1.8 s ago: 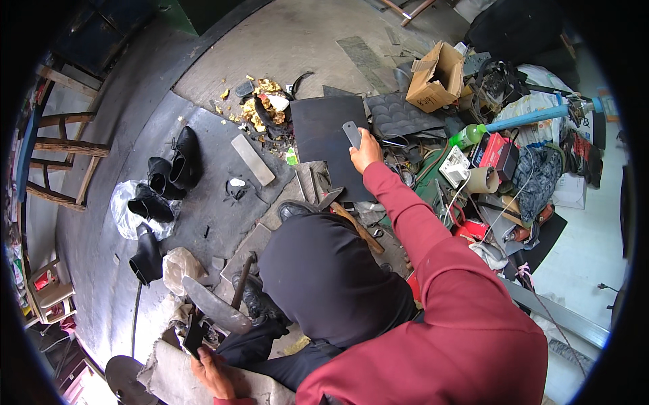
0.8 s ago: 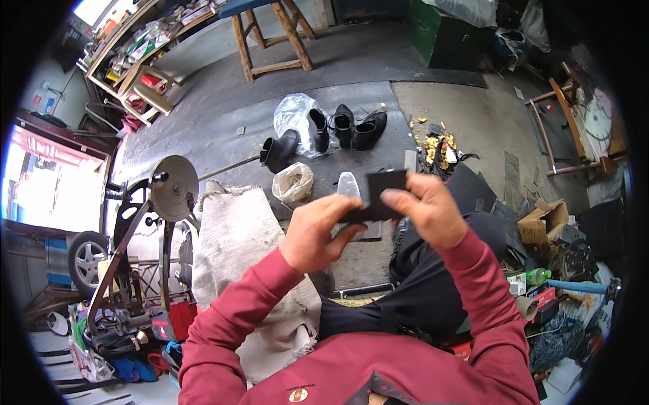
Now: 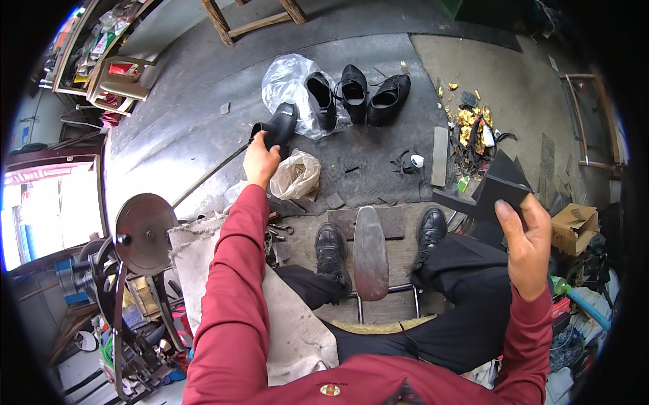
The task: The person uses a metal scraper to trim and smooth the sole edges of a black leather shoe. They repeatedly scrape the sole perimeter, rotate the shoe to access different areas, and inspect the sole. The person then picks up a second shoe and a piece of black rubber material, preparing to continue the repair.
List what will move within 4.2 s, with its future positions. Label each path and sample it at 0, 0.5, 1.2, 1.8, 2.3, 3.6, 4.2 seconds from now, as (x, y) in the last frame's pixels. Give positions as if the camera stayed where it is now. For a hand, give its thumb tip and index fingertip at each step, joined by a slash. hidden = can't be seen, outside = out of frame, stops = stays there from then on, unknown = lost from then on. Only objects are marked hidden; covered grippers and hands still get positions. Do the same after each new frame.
small L-shaped ribbed rubber piece: (492, 198) (493, 213) (438, 301) (461, 279) (499, 193) (411, 299) (431, 301)
black leather ankle boot: (276, 129) (271, 130) (325, 145) (379, 210) (434, 168) (375, 255) (375, 231)
left hand: (276, 145)/(264, 130) (261, 134)/(255, 133) (249, 188)/(275, 160) (314, 221)/(343, 200) (289, 209)/(310, 197) (316, 214)/(328, 206) (340, 298)/(346, 282)
right hand: (501, 205)/(496, 195) (510, 212)/(511, 175) (397, 325)/(419, 210) (432, 242)/(430, 184) (470, 135)/(461, 141) (398, 314)/(385, 279) (425, 262)/(411, 248)

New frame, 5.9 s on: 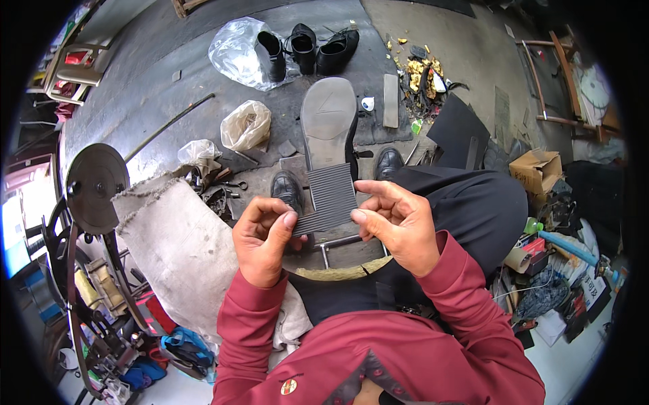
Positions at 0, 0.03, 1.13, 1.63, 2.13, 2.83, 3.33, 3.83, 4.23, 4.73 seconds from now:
small L-shaped ribbed rubber piece: (331, 198) (331, 198) (333, 205) (328, 205) (310, 197) (550, 191) (495, 207) (483, 204) hidden hidden
left hand: (293, 213)/(288, 209) (293, 213)/(287, 208) (305, 231)/(308, 204) (299, 228)/(303, 205) (280, 218)/(284, 195) (269, 211)/(267, 189) (262, 218)/(262, 201) (255, 224)/(254, 207) (255, 222)/(254, 208) (268, 219)/(266, 210)
right hand: (358, 216)/(357, 188) (356, 216)/(356, 187) (357, 225)/(356, 200) (350, 210)/(352, 205) (325, 221)/(333, 226) (552, 205)/(539, 206) (498, 211)/(496, 218) (490, 208)/(491, 216) (487, 211)/(491, 210) (478, 213)/(487, 198)

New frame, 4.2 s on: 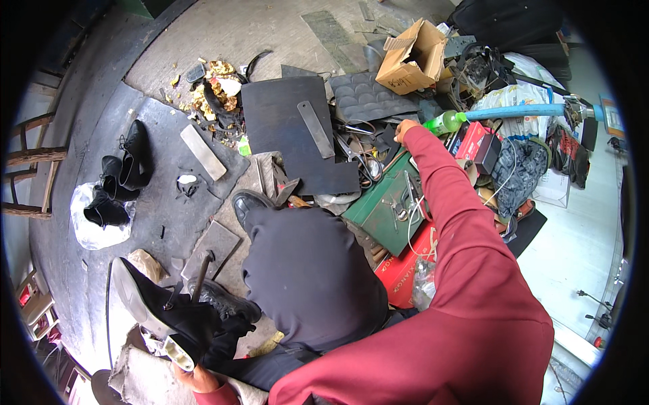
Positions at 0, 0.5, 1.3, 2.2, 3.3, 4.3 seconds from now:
left hand: (189, 354)/(181, 345) (189, 352)/(186, 343) (188, 353)/(185, 346) (174, 368)/(160, 354) (166, 397)/(159, 390) (165, 395)/(158, 389)
right hand: (394, 140)/(399, 134) (384, 153)/(383, 128) (381, 140)/(379, 127) (335, 144)/(336, 137) (336, 215)/(338, 211) (306, 214)/(308, 211)

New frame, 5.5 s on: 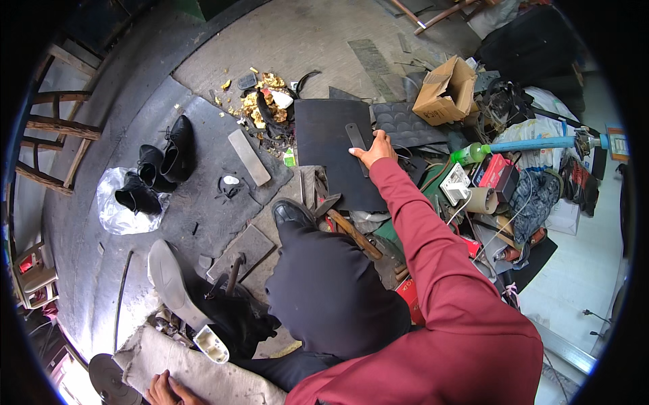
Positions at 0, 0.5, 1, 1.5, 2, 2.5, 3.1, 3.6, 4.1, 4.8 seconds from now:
flat metal scraper blade: (359, 147) (371, 143) (412, 150) (376, 154) (398, 132) (470, 63) hidden outside (121, 400) outside
large black rubber sheet: (336, 150) (336, 150) (336, 150) (340, 151) (360, 128) (327, 50) outside outside (168, 403) outside
left hand: (173, 377)/(166, 371) (169, 381)/(164, 373) (166, 381)/(162, 373) (168, 381)/(164, 374) (170, 381)/(166, 373) (179, 383)/(171, 376) outside/(125, 382) (158, 400)/(145, 375) (196, 397)/(178, 371) outside/(170, 396)
right hand: (354, 149)/(378, 133) (369, 149)/(378, 140) (403, 143)/(399, 138) (365, 148)/(373, 149) (376, 120)/(385, 119) (409, 10)/(431, 22) outside/(70, 369) (149, 373)/(127, 333) (121, 351)/(114, 319) outside/(220, 392)

